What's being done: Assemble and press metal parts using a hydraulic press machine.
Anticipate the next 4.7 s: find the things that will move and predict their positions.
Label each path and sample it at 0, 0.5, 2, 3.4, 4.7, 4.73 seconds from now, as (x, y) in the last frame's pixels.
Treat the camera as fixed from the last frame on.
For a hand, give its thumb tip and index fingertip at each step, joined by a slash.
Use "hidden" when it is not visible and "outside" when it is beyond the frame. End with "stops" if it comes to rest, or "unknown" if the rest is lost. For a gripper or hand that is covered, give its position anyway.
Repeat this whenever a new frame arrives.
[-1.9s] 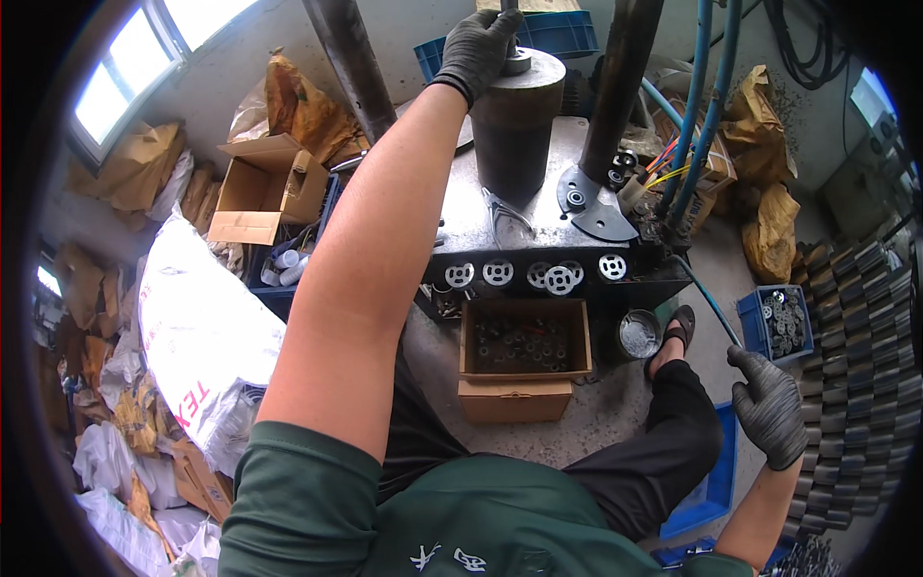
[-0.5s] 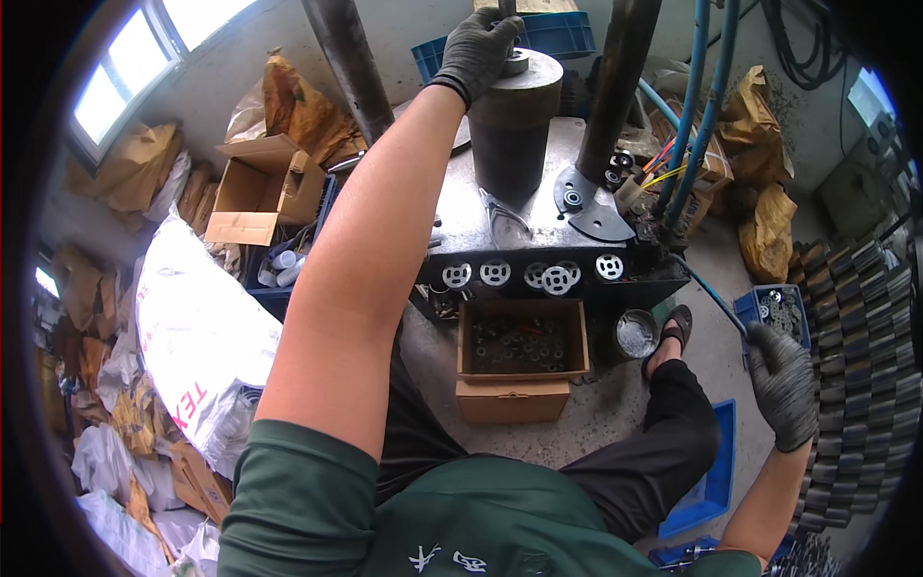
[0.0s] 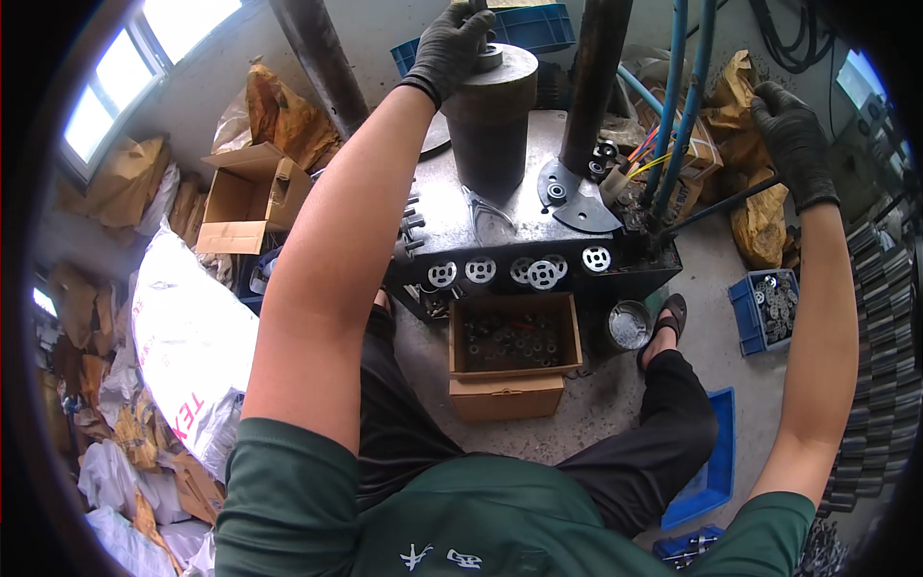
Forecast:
long press lever with ball knob: (728, 202) (735, 212) (729, 287) stops
steel pressing sleeve tube: (477, 14) (555, 77) (533, 211) stops
rotor and shaft assembly: (485, 56) hidden (409, 231) (381, 255) stops
left hand: (494, 18)/(486, 12) (539, 88)/(533, 57) (395, 217)/(399, 210) (339, 417)/(335, 413) (350, 441)/(355, 438) (347, 438)/(352, 436)
right hand: (755, 97)/(760, 86) (768, 121)/(779, 88) (569, 338)/(564, 322) (653, 315)/(646, 297) (646, 337)/(642, 329) (646, 337)/(643, 328)

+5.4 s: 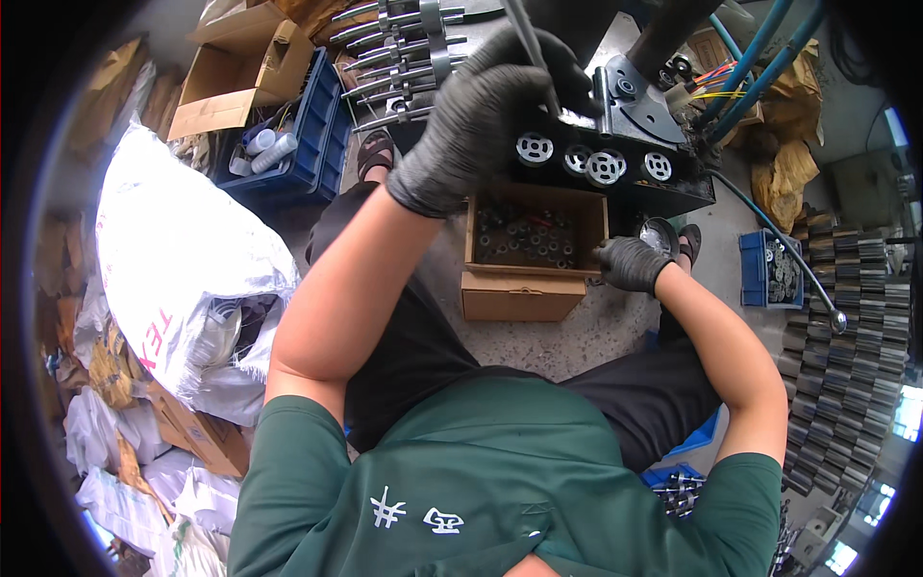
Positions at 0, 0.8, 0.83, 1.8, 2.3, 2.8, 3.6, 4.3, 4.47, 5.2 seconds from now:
steel shaft: (529, 46) (589, 108) (589, 110) (645, 222) (643, 226) (632, 221) (695, 168) hidden hidden (669, 253)
round slotted metal rotor: (658, 166) (658, 166) (658, 166) (658, 166) (658, 166) (658, 166) (658, 166) hidden hidden (679, 205)
left hand: (543, 80)/(570, 66) (598, 171)/(614, 156) (597, 172)/(613, 158) (635, 277)/(629, 252) (632, 274)/(627, 256) (623, 264)/(625, 246) (609, 209)/(605, 211) (601, 163)/(607, 172) (603, 162)/(611, 174) (621, 208)/(620, 210)
right hand: (609, 273)/(601, 261) (542, 264)/(534, 241) (540, 261)/(532, 239) (666, 194)/(660, 177) (684, 193)/(676, 177) (668, 184)/(644, 174) (703, 175)/(693, 166) (663, 173)/(670, 170) (657, 174)/(668, 168) (695, 202)/(665, 199)

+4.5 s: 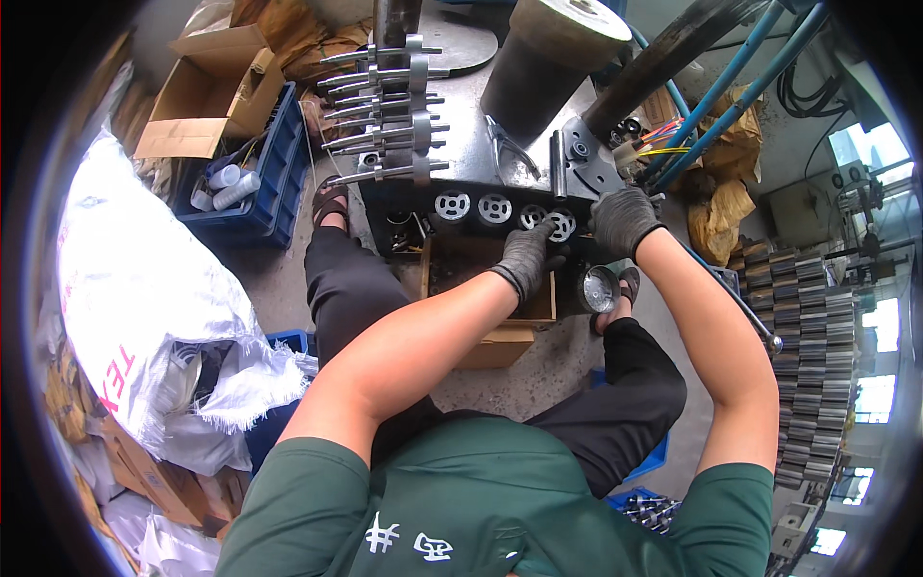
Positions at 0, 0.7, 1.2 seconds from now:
steel shaft: hidden (611, 299) (589, 281)
left hand: (549, 218)/(555, 228) (566, 261)/(564, 261) (583, 322)/(582, 315)
right hand: (599, 227)/(609, 220) (635, 252)/(607, 250) (611, 257)/(604, 237)

